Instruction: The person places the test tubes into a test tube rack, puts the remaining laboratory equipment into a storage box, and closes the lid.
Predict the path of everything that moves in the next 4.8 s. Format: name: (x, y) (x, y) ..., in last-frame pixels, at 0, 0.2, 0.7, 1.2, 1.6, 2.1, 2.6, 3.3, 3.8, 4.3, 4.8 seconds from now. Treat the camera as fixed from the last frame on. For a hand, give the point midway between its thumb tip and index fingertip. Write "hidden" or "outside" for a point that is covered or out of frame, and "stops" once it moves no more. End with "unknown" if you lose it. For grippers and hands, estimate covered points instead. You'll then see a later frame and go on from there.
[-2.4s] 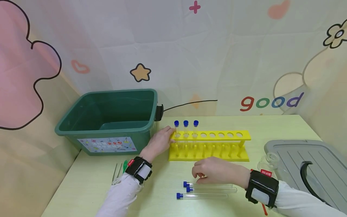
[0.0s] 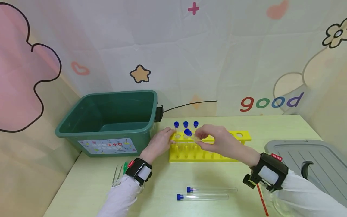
clear test tube with blue cap: (203, 144) (205, 129) (208, 121) (206, 123) (206, 125) (206, 128) (205, 133) (205, 135) stops
right hand: (197, 139) (202, 125) (209, 116) (207, 118) (208, 121) (207, 124) (206, 128) (206, 131) (205, 129) (205, 120) (198, 130)

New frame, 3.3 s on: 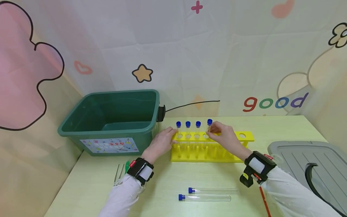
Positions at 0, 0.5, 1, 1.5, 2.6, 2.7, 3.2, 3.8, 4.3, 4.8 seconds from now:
clear test tube with blue cap: (213, 190) (213, 190) (213, 190) (213, 190) (213, 190) (213, 191) (213, 186) (213, 180) (209, 172) (208, 161)
right hand: (208, 131) (208, 129) (208, 120) (201, 130) (201, 183) (202, 182) (204, 180) (205, 175) (201, 169) (197, 158)

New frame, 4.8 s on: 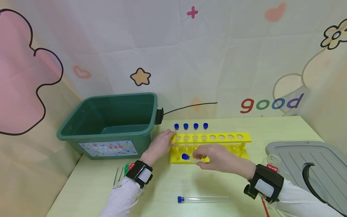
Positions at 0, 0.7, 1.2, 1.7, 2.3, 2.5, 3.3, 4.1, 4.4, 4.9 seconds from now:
clear test tube with blue cap: (206, 162) (205, 142) (214, 124) (218, 122) (217, 127) (216, 130) (214, 136) stops
right hand: (195, 159) (205, 139) (215, 122) (218, 120) (217, 124) (217, 126) (214, 132) (215, 132) (216, 128) (213, 120)

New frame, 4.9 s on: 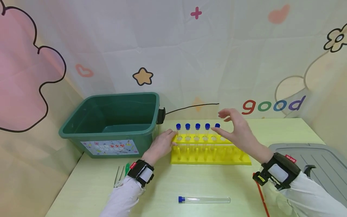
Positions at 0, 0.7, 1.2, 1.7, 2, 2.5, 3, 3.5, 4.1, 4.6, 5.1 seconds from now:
clear test tube with blue cap: (204, 200) (204, 200) (204, 200) (205, 200) (205, 198) (205, 196) (201, 184) (202, 167) (206, 146) (218, 127) (230, 120)
right hand: (215, 121) (193, 172) (197, 187) (199, 191) (200, 191) (200, 190) (197, 181) (196, 165) (204, 143) (218, 127) (230, 119)

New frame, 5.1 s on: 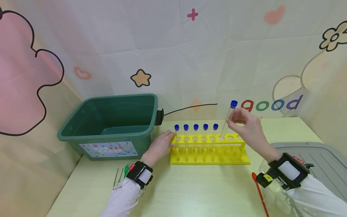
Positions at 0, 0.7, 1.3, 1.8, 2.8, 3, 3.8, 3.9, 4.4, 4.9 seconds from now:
clear test tube with blue cap: (228, 120) (226, 125) (223, 135) (223, 137) (222, 138) (222, 138) (222, 138) (222, 138) (222, 137) (224, 133)
yellow test tube rack: (210, 149) (210, 149) (210, 149) (210, 149) (210, 149) (210, 149) (210, 149) (210, 149) (210, 148) (214, 144)
left hand: (179, 137) (179, 137) (179, 137) (179, 137) (179, 137) (179, 137) (174, 140) (175, 143) (182, 147) (186, 143)
right hand: (228, 119) (226, 124) (224, 131) (223, 134) (224, 136) (225, 139) (227, 142) (227, 142) (228, 140) (231, 136)

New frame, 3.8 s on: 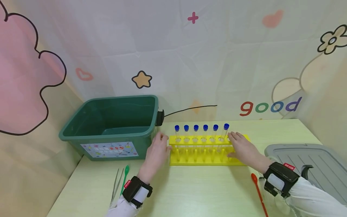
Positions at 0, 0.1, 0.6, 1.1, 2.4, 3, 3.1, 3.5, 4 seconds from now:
clear test tube with blue cap: (204, 140) (204, 140) (204, 139) (208, 136) (214, 132) (219, 127) (219, 127) (226, 124) hidden
clear test tube with blue cap: (213, 140) (213, 140) (213, 139) (217, 135) (223, 131) (227, 126) (227, 126) (234, 123) hidden
clear test tube with blue cap: (222, 139) (222, 139) (221, 138) (224, 134) (230, 129) (233, 125) (234, 125) (241, 122) hidden
yellow test tube rack: (210, 150) (210, 150) (209, 149) (214, 145) (219, 140) (223, 136) (224, 135) (231, 133) hidden
clear test tube with blue cap: (178, 140) (178, 140) (179, 140) (183, 137) (190, 133) (195, 129) (195, 128) (203, 125) hidden
clear test tube with blue cap: (187, 140) (187, 140) (187, 140) (192, 136) (198, 132) (203, 128) (204, 128) (211, 124) hidden
clear test tube with blue cap: (195, 140) (195, 140) (196, 140) (200, 136) (206, 132) (211, 128) (212, 127) (218, 124) hidden
left hand: (174, 141) (176, 144) (182, 147) (186, 144) (193, 139) (192, 137) (191, 137) (167, 126) unknown
right hand: (227, 143) (227, 143) (227, 141) (230, 137) (220, 139) (224, 134) (225, 134) (232, 131) unknown

